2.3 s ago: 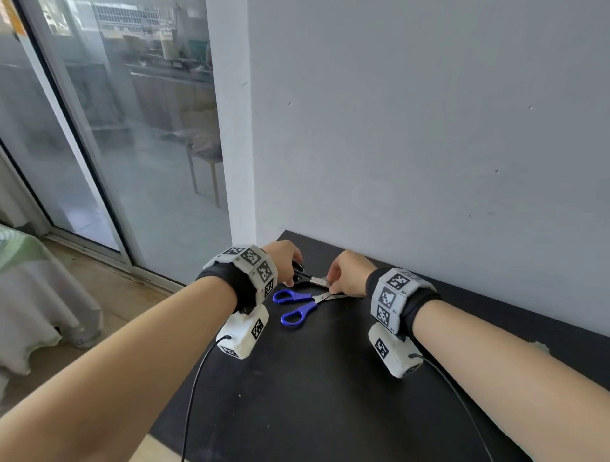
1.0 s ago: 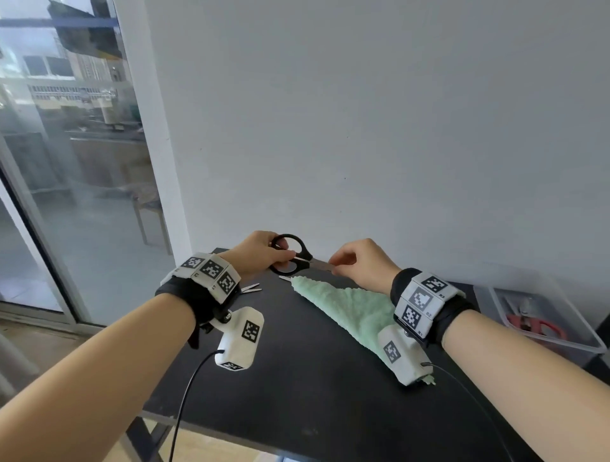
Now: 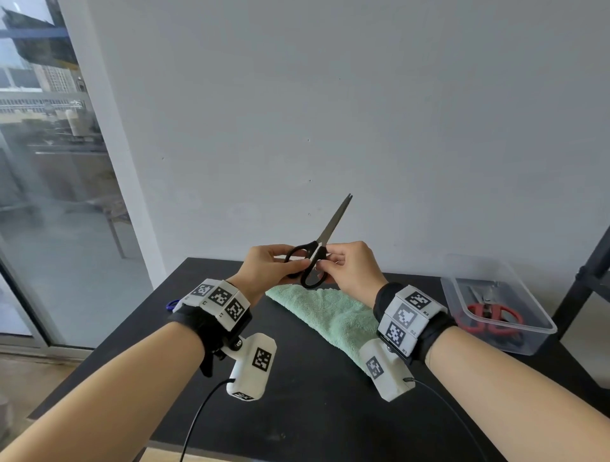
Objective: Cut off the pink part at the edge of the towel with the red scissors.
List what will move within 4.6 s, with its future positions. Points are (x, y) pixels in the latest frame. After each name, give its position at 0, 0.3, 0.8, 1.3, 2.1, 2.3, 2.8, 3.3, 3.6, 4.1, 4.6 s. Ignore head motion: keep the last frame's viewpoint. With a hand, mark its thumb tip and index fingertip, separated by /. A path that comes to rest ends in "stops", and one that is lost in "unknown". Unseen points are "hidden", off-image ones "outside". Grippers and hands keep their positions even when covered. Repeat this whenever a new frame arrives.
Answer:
black-handled scissors: (319, 246) (324, 241) (314, 249) (305, 255) (325, 317) (322, 318) (323, 296) (341, 241) (354, 240) stops
green towel with pink edge: (332, 316) (332, 316) (332, 316) (332, 316) (332, 316) (354, 328) (352, 319) (353, 284) (351, 277) (353, 277) (353, 282)
left hand: (308, 264)/(307, 256) (303, 262)/(303, 252) (299, 244)/(299, 244) (307, 251)/(304, 250) (326, 314)/(328, 309) (325, 314)/(325, 308) (325, 292)/(327, 290) (342, 237)/(341, 236) (354, 237)/(355, 238) stops
right hand: (319, 264)/(313, 260) (328, 268)/(318, 266) (323, 274)/(311, 268) (325, 278)/(322, 276) (375, 357)/(393, 360) (375, 362)/(395, 358) (372, 314)/(378, 310) (364, 234)/(369, 232) (361, 230)/(368, 231) (362, 234)/(362, 241) (358, 241)/(359, 246)

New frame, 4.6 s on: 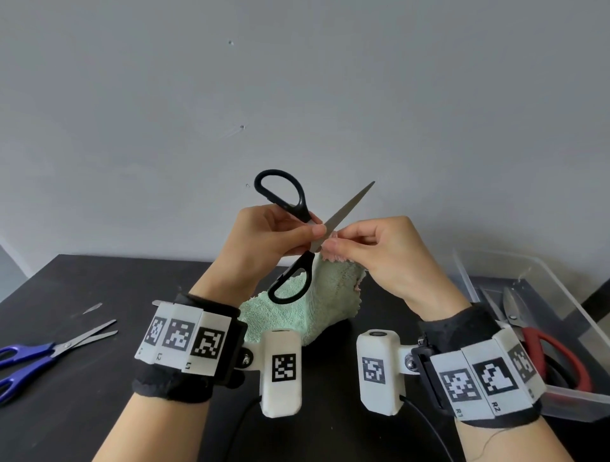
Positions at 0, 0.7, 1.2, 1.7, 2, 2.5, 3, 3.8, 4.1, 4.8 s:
black-handled scissors: (317, 236) (306, 226) (276, 214) (297, 242) (303, 242) (316, 241) (307, 233) (295, 225) (289, 217) (290, 205)
green towel with pink edge: (316, 302) (314, 300) (313, 303) (311, 304) (309, 307) (314, 308) (316, 307) (316, 303) (321, 299) (309, 288)
left hand: (321, 228)/(318, 226) (305, 218)/(304, 214) (274, 204)/(270, 200) (300, 236)/(297, 229) (309, 234)/(305, 226) (322, 236)/(315, 230) (309, 224)/(307, 219) (294, 214)/(293, 212) (286, 207)/(282, 205) (289, 205)/(288, 200)
right hand: (324, 240)/(325, 248) (327, 242)/(326, 252) (340, 250)/(340, 254) (340, 230)/(336, 230) (324, 231)/(318, 237) (319, 248)/(320, 250) (320, 248)/(321, 256) (328, 250)/(330, 253) (342, 241)/(344, 246) (347, 215)/(335, 217)

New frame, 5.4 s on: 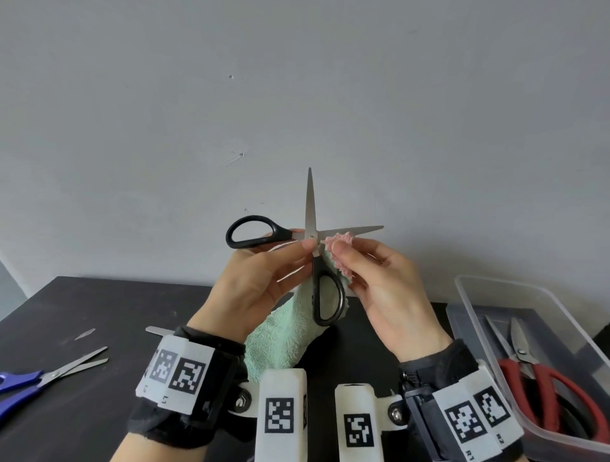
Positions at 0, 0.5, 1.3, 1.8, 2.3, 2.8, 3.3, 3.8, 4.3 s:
black-handled scissors: (312, 237) (313, 238) (291, 236) (263, 216) (309, 233) (307, 236) (289, 234) (277, 243) (283, 282)
green towel with pink edge: (291, 326) (291, 328) (301, 316) (316, 315) (310, 330) (312, 330) (315, 320) (346, 319) (340, 343)
left hand: (312, 246)/(313, 238) (312, 245)/(320, 236) (284, 244)/(291, 238) (256, 225)/(263, 216) (303, 239)/(310, 232) (300, 243)/(310, 234) (279, 242)/(285, 234) (277, 245)/(275, 247) (284, 281)/(291, 275)
right hand: (340, 247)/(334, 242) (327, 242)/(315, 246) (330, 237)/(319, 239) (351, 229)/(337, 230) (320, 244)/(317, 243) (329, 233)/(324, 248) (340, 230)/(328, 236) (396, 222)/(381, 224) (333, 258)/(338, 253)

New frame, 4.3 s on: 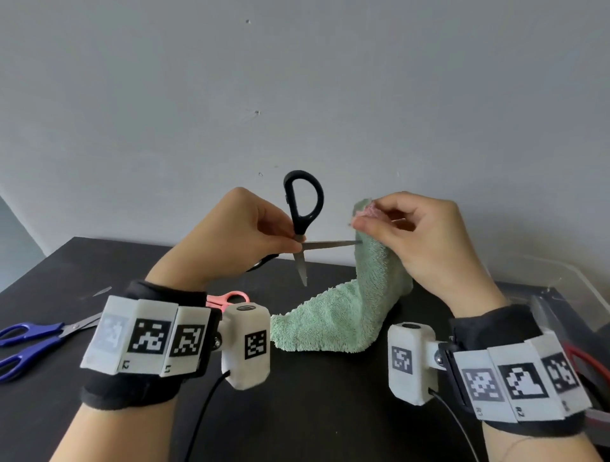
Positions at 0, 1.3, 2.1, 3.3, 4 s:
black-handled scissors: (298, 245) (310, 239) (257, 221) (312, 212) (313, 222)
green towel with pink edge: (355, 307) (342, 316) (352, 307) (332, 303) (333, 306)
left hand: (299, 244)/(306, 238) (313, 237)/(316, 231) (259, 220)/(263, 213) (314, 210)/(308, 213) (314, 222)/(307, 222)
right hand: (352, 221)/(357, 216) (328, 242)/(325, 238) (367, 227)/(366, 230) (346, 217)/(337, 211) (326, 215)/(322, 229)

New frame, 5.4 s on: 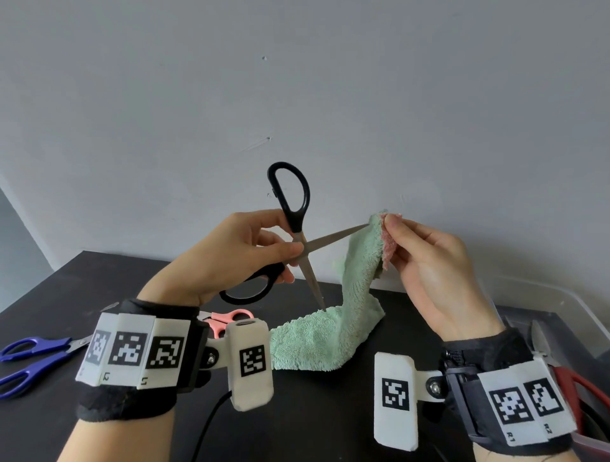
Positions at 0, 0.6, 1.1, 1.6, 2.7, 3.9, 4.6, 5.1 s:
black-handled scissors: (300, 248) (290, 224) (290, 237) (308, 258) (326, 249) (336, 236) (323, 220) (303, 227)
green towel with pink edge: (343, 321) (346, 320) (350, 322) (346, 326) (340, 334) (349, 321) (347, 320) (360, 311)
left hand: (301, 246)/(300, 246) (288, 222)/(298, 220) (294, 253)/(290, 228) (305, 282)/(307, 257) (332, 251)/(323, 255) (308, 242)/(310, 218) (310, 215)/(321, 217) (298, 209)/(307, 222)
right hand: (393, 222)/(376, 224) (390, 226)/(379, 224) (385, 226)/(376, 226) (355, 234)/(343, 238) (340, 236)/(335, 242) (380, 222)/(380, 236) (376, 220)/(374, 229) (414, 216)/(413, 236)

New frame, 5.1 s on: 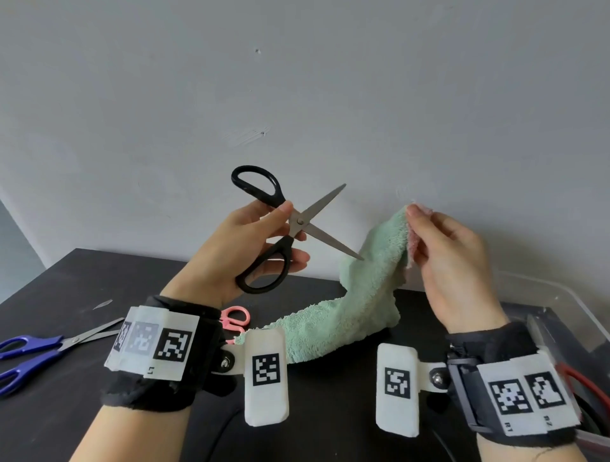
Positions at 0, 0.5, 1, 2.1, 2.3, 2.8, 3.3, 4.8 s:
black-handled scissors: (298, 222) (317, 240) (321, 245) (299, 242) (302, 276) (310, 274) (305, 279) (305, 238)
green towel with pink edge: (356, 307) (349, 321) (343, 330) (354, 310) (351, 320) (340, 332) (340, 333) (329, 325)
left hand: (293, 204)/(302, 217) (319, 229)/(315, 237) (323, 246)/(320, 243) (300, 242)/(296, 241) (306, 278)/(302, 271) (312, 281)/(308, 272) (303, 282)/(301, 273) (310, 235)/(302, 234)
right hand: (410, 212)/(408, 231) (351, 236)/(337, 242) (319, 264)/(315, 262) (400, 210)/(398, 207) (375, 222)/(369, 219) (317, 281)/(312, 271) (331, 280)/(326, 273) (337, 235)/(329, 234)

